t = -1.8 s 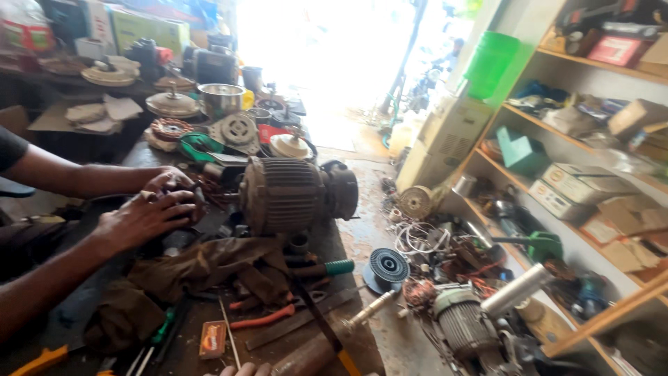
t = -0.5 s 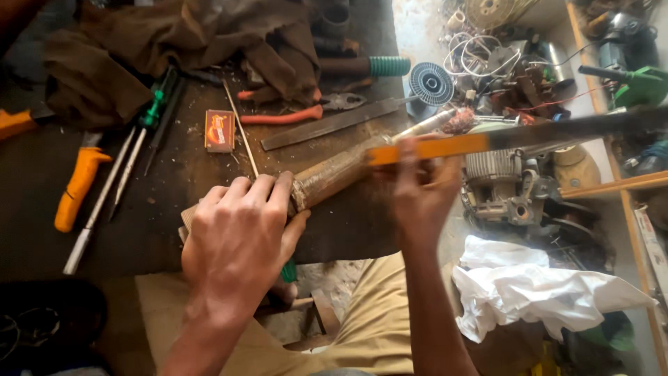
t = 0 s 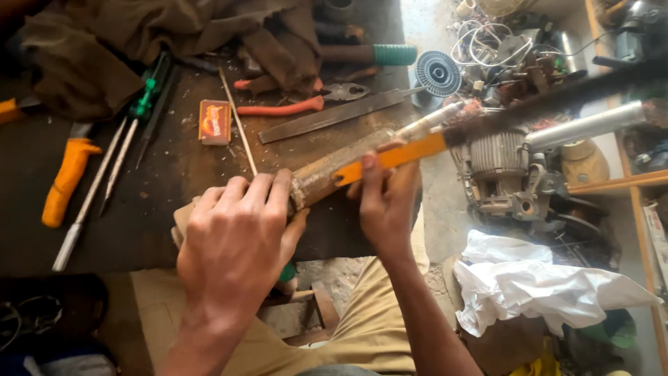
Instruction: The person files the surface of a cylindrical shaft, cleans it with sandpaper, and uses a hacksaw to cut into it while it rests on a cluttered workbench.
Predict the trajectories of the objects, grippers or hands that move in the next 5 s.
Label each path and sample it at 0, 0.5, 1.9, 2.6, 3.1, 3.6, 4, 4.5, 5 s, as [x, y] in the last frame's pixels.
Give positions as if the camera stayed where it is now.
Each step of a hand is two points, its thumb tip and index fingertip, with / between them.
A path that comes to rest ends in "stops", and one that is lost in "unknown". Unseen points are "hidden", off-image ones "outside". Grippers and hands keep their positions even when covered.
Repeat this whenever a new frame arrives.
black and orange hacksaw blade: [501, 121] [510, 151] [562, 169] [543, 202] [543, 163] [540, 168] [504, 147] [511, 136] [509, 134]
left hand: [303, 218]/[280, 174] [306, 218]/[282, 178] [303, 223]/[277, 182] [305, 223]/[281, 182] [306, 223]/[281, 182] [301, 220]/[277, 191] stops
right hand: [388, 153]/[397, 145] [391, 155]/[402, 148] [394, 160]/[397, 157] [390, 175]/[400, 170] [370, 169]/[378, 159] [371, 165]/[378, 159] [366, 172]/[371, 156] [349, 164]/[355, 157] [356, 175]/[358, 169]

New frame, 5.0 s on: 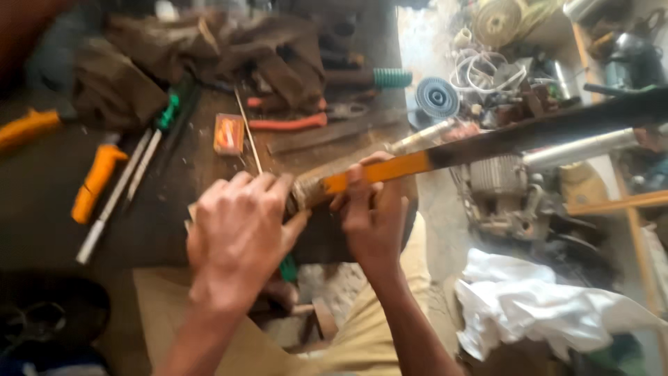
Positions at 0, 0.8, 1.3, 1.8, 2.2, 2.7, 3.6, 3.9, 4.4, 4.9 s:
black and orange hacksaw blade: [488, 144] [300, 131] [314, 128] [321, 144] [302, 149] [277, 145] [308, 161] [274, 151] [280, 164] [276, 161]
cylindrical metal shaft: [324, 184] [322, 184] [325, 182] [312, 190] [312, 187] [303, 187] [306, 191] [307, 195] [306, 190] [303, 186]
left hand: [302, 220]/[282, 192] [301, 215]/[283, 194] [305, 216]/[283, 197] [304, 220]/[277, 189] [294, 220]/[276, 186] [277, 215]/[270, 196] [296, 222]/[271, 203] [295, 227]/[272, 210] [294, 221]/[271, 208] [288, 219]/[269, 206]
right hand: [354, 178]/[356, 174] [325, 206]/[330, 161] [330, 197]/[333, 152] [343, 218]/[346, 174] [338, 220]/[333, 176] [327, 226]/[312, 179] [345, 239]/[341, 193] [324, 228]/[311, 183] [331, 243]/[317, 192] [332, 238]/[313, 185]

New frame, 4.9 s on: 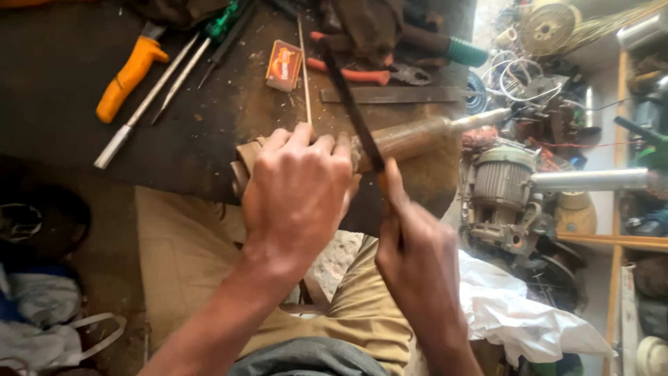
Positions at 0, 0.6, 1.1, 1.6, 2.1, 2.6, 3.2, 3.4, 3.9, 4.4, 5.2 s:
black and orange hacksaw blade: [353, 113] [354, 97] [360, 133] [356, 118] [367, 117] [373, 136] [403, 154] [457, 159] [433, 163] [382, 107] [367, 102]
cylindrical metal shaft: [374, 147] [374, 150] [374, 151] [376, 151] [388, 156] [391, 164] [394, 165] [416, 178] [394, 141] [399, 142] [385, 143]
left hand: [348, 179]/[332, 161] [348, 178]/[333, 161] [348, 177]/[335, 161] [350, 185]/[336, 164] [349, 178]/[349, 148] [363, 197]/[356, 151] [369, 192]/[361, 160] [343, 183]/[336, 158] [273, 97]/[281, 102] [356, 170]/[351, 124] [359, 158]/[329, 135]
right hand: [389, 210]/[390, 149] [388, 208]/[390, 148] [389, 225]/[395, 167] [389, 216]/[395, 158] [388, 205]/[397, 149] [394, 227]/[404, 174] [406, 249]/[429, 203] [433, 254]/[463, 213] [433, 258]/[448, 227] [393, 193]/[426, 140] [376, 186]/[391, 133]

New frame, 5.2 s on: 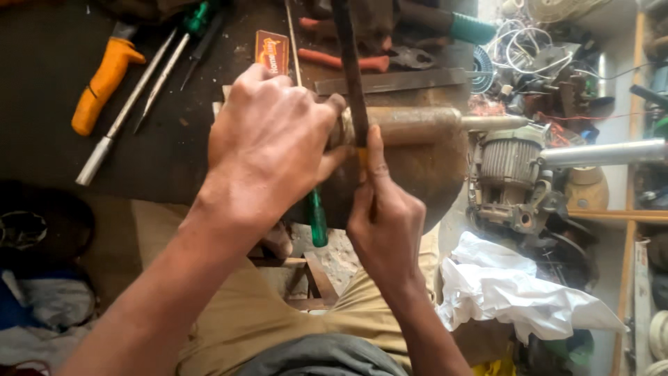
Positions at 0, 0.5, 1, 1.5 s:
black and orange hacksaw blade: [353, 81] [366, 71] [357, 69] [355, 66]
left hand: [347, 142]/[314, 119] [341, 152]/[303, 127] stops
right hand: [365, 172]/[379, 114] [369, 152]/[388, 102] [366, 151]/[379, 96] [359, 147]/[374, 92]

